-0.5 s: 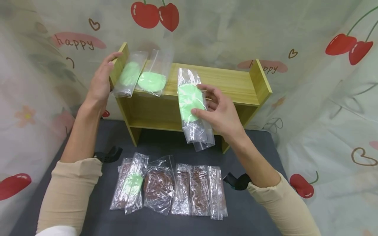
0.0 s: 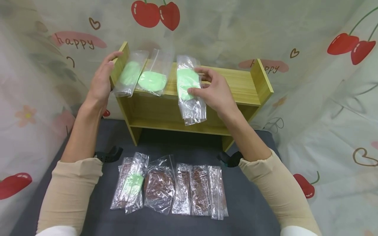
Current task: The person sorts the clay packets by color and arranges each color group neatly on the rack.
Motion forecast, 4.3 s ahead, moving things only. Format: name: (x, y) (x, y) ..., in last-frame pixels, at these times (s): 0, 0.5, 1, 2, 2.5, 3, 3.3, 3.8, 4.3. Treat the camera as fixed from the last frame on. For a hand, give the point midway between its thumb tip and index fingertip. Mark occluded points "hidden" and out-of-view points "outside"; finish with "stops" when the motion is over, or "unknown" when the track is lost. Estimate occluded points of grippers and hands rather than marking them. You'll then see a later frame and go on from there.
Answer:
green clay packet: (189, 88) (183, 79) (178, 79) stops
right hand: (191, 82) (187, 76) (183, 77) (198, 80) (197, 99) (185, 122) (178, 132) (166, 147) (157, 160)

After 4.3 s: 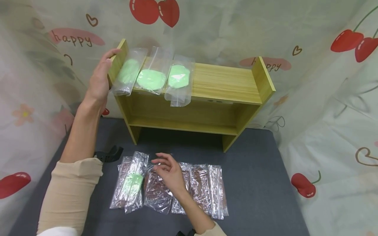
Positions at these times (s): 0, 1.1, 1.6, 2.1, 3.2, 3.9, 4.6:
green clay packet: (134, 181) (134, 181) (135, 180) (134, 179) (132, 181) (139, 178) (147, 170)
right hand: (157, 159) (144, 176) (143, 175) (137, 177) (137, 179) (145, 174) (153, 169)

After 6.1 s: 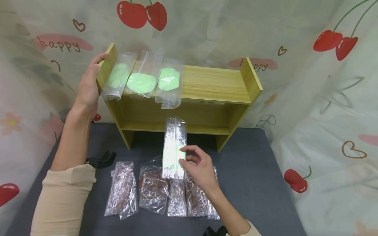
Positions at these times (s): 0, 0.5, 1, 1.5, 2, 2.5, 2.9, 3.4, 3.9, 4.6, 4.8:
green clay packet: (174, 150) (190, 146) (199, 140) (208, 119) (209, 97) (209, 84) (203, 82) (199, 80) stops
right hand: (181, 154) (197, 151) (207, 144) (216, 123) (217, 101) (215, 87) (208, 85) (203, 83) (200, 86) (208, 79) (215, 74)

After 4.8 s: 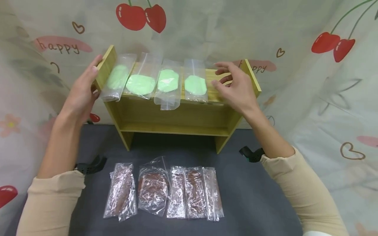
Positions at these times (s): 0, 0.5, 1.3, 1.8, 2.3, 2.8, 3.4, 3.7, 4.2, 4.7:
left hand: (103, 63) (98, 82) (96, 115) (98, 135) (106, 150) (104, 162) (108, 175) (111, 179) (120, 184) (124, 186)
right hand: (214, 75) (230, 71) (251, 77) (250, 80) (250, 82) stops

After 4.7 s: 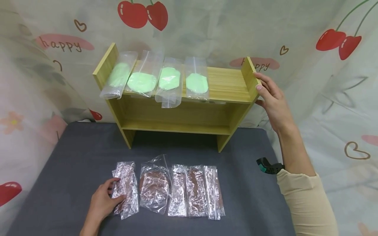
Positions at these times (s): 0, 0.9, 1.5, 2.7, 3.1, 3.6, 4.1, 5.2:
brown clay packet: (125, 189) (124, 188) (127, 184) (128, 181) (129, 176) (131, 168) (132, 159) (137, 141)
left hand: (125, 185) (126, 183) (130, 179) (129, 176) (130, 172) (130, 165) (131, 155) (138, 140)

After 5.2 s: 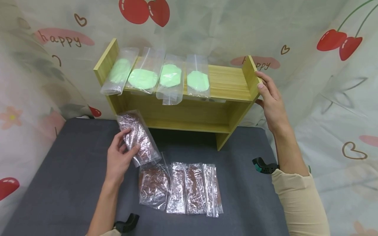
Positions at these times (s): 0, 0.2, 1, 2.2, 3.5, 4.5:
brown clay packet: (138, 138) (140, 138) (147, 131) (146, 128) (138, 119) (138, 118)
left hand: (138, 137) (140, 136) (140, 129) (141, 131) (136, 125) (128, 137)

